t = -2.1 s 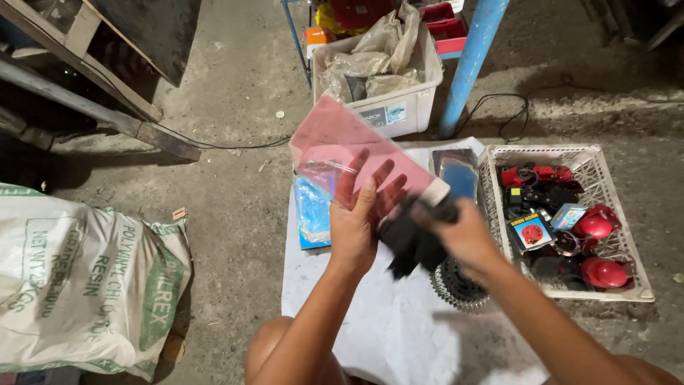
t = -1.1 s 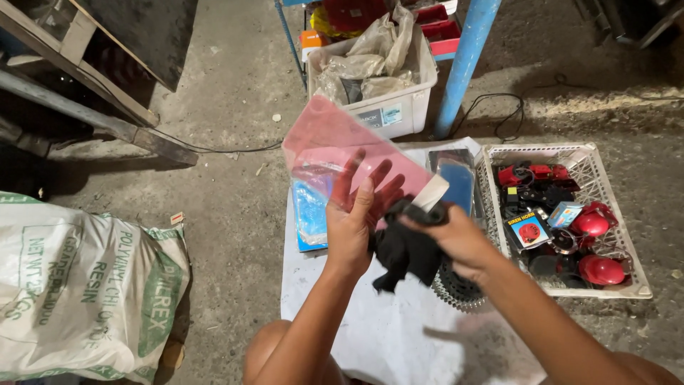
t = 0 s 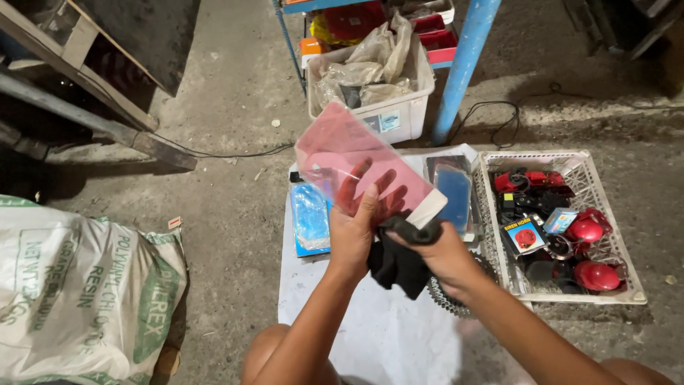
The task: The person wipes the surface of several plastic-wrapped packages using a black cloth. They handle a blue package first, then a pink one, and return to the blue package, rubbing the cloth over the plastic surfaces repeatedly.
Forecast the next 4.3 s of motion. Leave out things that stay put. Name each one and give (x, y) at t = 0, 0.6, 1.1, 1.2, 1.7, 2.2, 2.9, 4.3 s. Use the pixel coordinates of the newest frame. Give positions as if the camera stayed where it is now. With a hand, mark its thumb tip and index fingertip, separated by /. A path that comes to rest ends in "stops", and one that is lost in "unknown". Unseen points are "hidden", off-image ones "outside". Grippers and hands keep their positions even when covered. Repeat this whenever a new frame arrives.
pink plastic-wrapped package: (363, 167) (376, 174) (414, 212) (417, 222) (389, 183) (426, 219) (424, 214) (430, 220)
black cloth: (402, 255) (433, 238) (449, 223) (453, 214) (411, 252) (450, 217) (444, 212) (451, 214)
left hand: (371, 188)/(363, 161) (386, 197)/(392, 182) (408, 232)/(411, 227) (415, 241)/(414, 237) (375, 192)/(379, 200) (410, 218)/(406, 228) (402, 209)/(405, 218) (407, 218)/(409, 221)
right hand: (388, 233)/(404, 228) (422, 228)/(432, 221) (440, 198)/(453, 198) (449, 188)/(462, 184) (398, 240)/(408, 235) (445, 187)/(455, 182) (448, 181)/(456, 187) (445, 186)/(455, 178)

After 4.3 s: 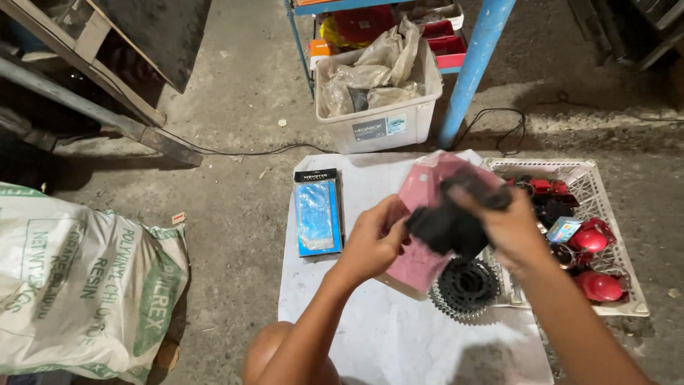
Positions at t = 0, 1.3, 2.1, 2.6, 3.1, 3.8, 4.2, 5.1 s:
pink plastic-wrapped package: (433, 221) (441, 229) (403, 192) (384, 178) (401, 193) (391, 191) (430, 217) (398, 199)
black cloth: (454, 216) (480, 193) (443, 197) (419, 205) (437, 209) (431, 217) (484, 184) (436, 213)
left hand: (410, 220)/(412, 223) (469, 284)/(406, 179) (390, 201)/(397, 174) (373, 190)/(391, 196) (389, 190)/(398, 193) (375, 187)/(383, 203) (416, 206)/(418, 221) (384, 191)/(390, 208)
right hand: (449, 188)/(459, 180) (497, 168)/(500, 173) (409, 211)/(436, 195) (420, 207)/(413, 194) (422, 216)/(429, 210) (412, 234)/(417, 220) (474, 180)/(491, 164) (418, 227)/(428, 204)

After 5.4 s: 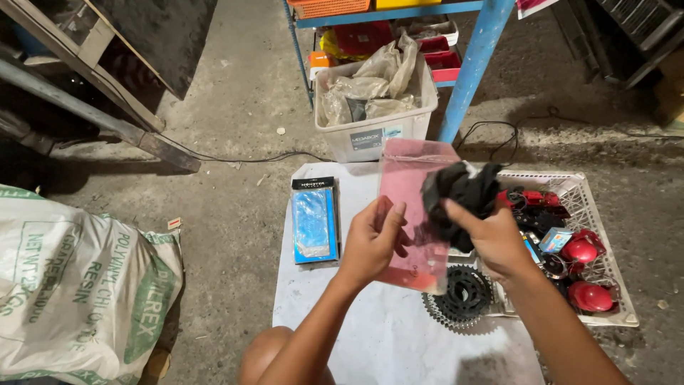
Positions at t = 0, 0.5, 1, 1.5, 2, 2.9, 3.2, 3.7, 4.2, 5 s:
pink plastic-wrapped package: (415, 214) (412, 217) (417, 222) (417, 224) (415, 221) (397, 206) (418, 226) (404, 210) (424, 229) (416, 224)
black cloth: (460, 200) (460, 210) (465, 200) (467, 200) (458, 201) (434, 231) (466, 201) (444, 219) (502, 186) (481, 186)
left hand: (404, 204)/(405, 223) (397, 205)/(400, 227) (409, 210)/(406, 235) (405, 212)/(403, 237) (401, 208)/(400, 233) (381, 200)/(387, 224) (408, 216)/(405, 239) (391, 199)/(392, 226) (414, 218)/(404, 241) (408, 216)/(402, 234)
right hand: (443, 206)/(451, 191) (441, 202)/(453, 186) (448, 196)/(463, 182) (451, 196)/(465, 182) (440, 206)/(450, 186) (422, 253)/(423, 228) (452, 202)/(463, 181) (430, 236)/(432, 208) (488, 194)/(499, 175) (463, 200)/(462, 183)

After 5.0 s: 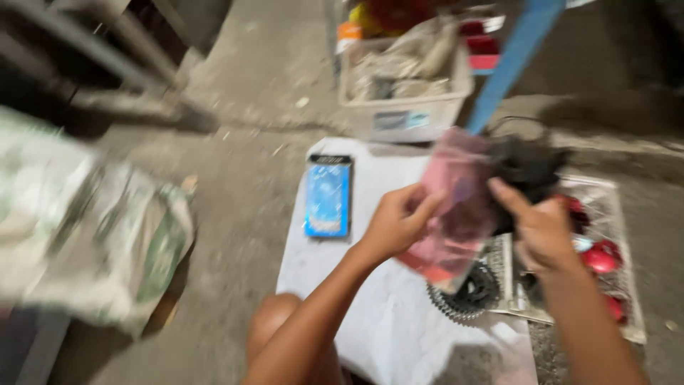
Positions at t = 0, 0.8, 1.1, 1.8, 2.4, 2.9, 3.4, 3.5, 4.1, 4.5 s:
pink plastic-wrapped package: (453, 209) (386, 197) (387, 192) (361, 183) (322, 196) stops
black cloth: (522, 176) (427, 197) (421, 197) (408, 203) (454, 222) (466, 238) (474, 237) (476, 239) (481, 235) (505, 222)
translucent blue plastic-wrapped package: (512, 229) (512, 229) (512, 229) (512, 229) (512, 229) (512, 229) (472, 201) (471, 204) (473, 201) (500, 191)
left hand: (439, 199)/(429, 218) (373, 195)/(375, 196) (378, 191)/(379, 193) (347, 182)/(340, 173) (423, 211)/(420, 212) (449, 227)/(441, 215) (454, 225)/(439, 218) (455, 229)/(439, 225) (441, 220)/(436, 215) (465, 209)/(467, 201)
right hand: (500, 189)/(499, 171) (414, 200)/(417, 196) (410, 199)/(414, 197) (406, 198)/(405, 203) (449, 218)/(448, 222) (463, 236)/(471, 249) (467, 239)/(475, 252) (468, 237)/(478, 249) (473, 232)/(483, 243) (504, 210)/(529, 223)

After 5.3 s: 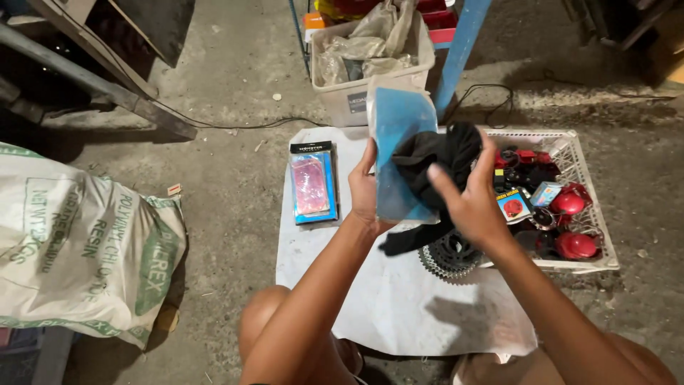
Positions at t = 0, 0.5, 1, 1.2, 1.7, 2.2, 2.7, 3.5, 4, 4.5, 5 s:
black cloth: (438, 169) (429, 146) (406, 168) (398, 169) (440, 125) (405, 188) (472, 119) (381, 186) (433, 135) (400, 180) (431, 145)
translucent blue plastic-wrapped package: (402, 152) (378, 166) (376, 168) (372, 167) (387, 172) (387, 163) (377, 167) (370, 154) (398, 177) (382, 164) (395, 179)
left hand: (372, 138)/(412, 130) (368, 149)/(411, 147) (356, 153)/(402, 150) (353, 147)/(399, 140) (379, 147)/(430, 153) (375, 150)/(412, 155) (363, 142)/(400, 121) (373, 151)/(405, 151) (390, 159)/(429, 163) (369, 145)/(415, 144) (392, 161)/(427, 161)
right hand: (429, 169)/(472, 129) (421, 156)/(428, 138) (393, 194)/(403, 158) (396, 191)/(388, 173) (439, 124)/(424, 99) (411, 184)/(397, 164) (481, 113)/(485, 84) (364, 210)/(377, 180) (418, 148)/(437, 139) (393, 189)/(388, 168) (413, 161)/(435, 148)

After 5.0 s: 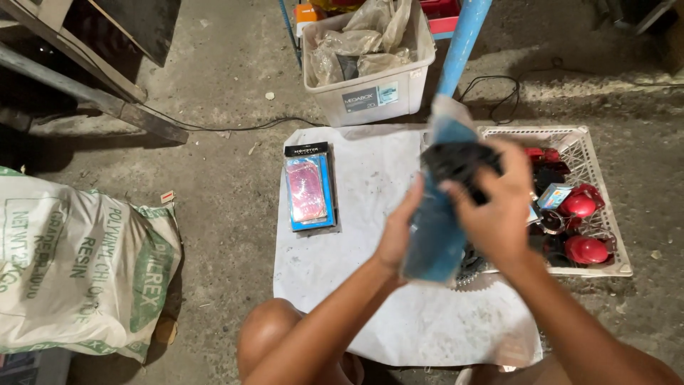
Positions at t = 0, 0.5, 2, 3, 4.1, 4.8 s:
black cloth: (460, 166) (431, 189) (485, 159) (441, 210) (516, 147) (532, 114)
translucent blue plastic-wrapped package: (441, 195) (431, 191) (446, 197) (437, 175) (441, 196) (438, 188)
left hand: (416, 177)/(453, 182) (399, 171)/(444, 181) (436, 182)/(472, 183) (407, 184)/(453, 171) (413, 172)/(465, 170) (420, 174)/(467, 172)
right hand: (438, 180)/(462, 169) (418, 194)/(419, 175) (477, 160)/(479, 154) (425, 214)/(422, 193) (514, 138)/(511, 134) (568, 120)/(561, 87)

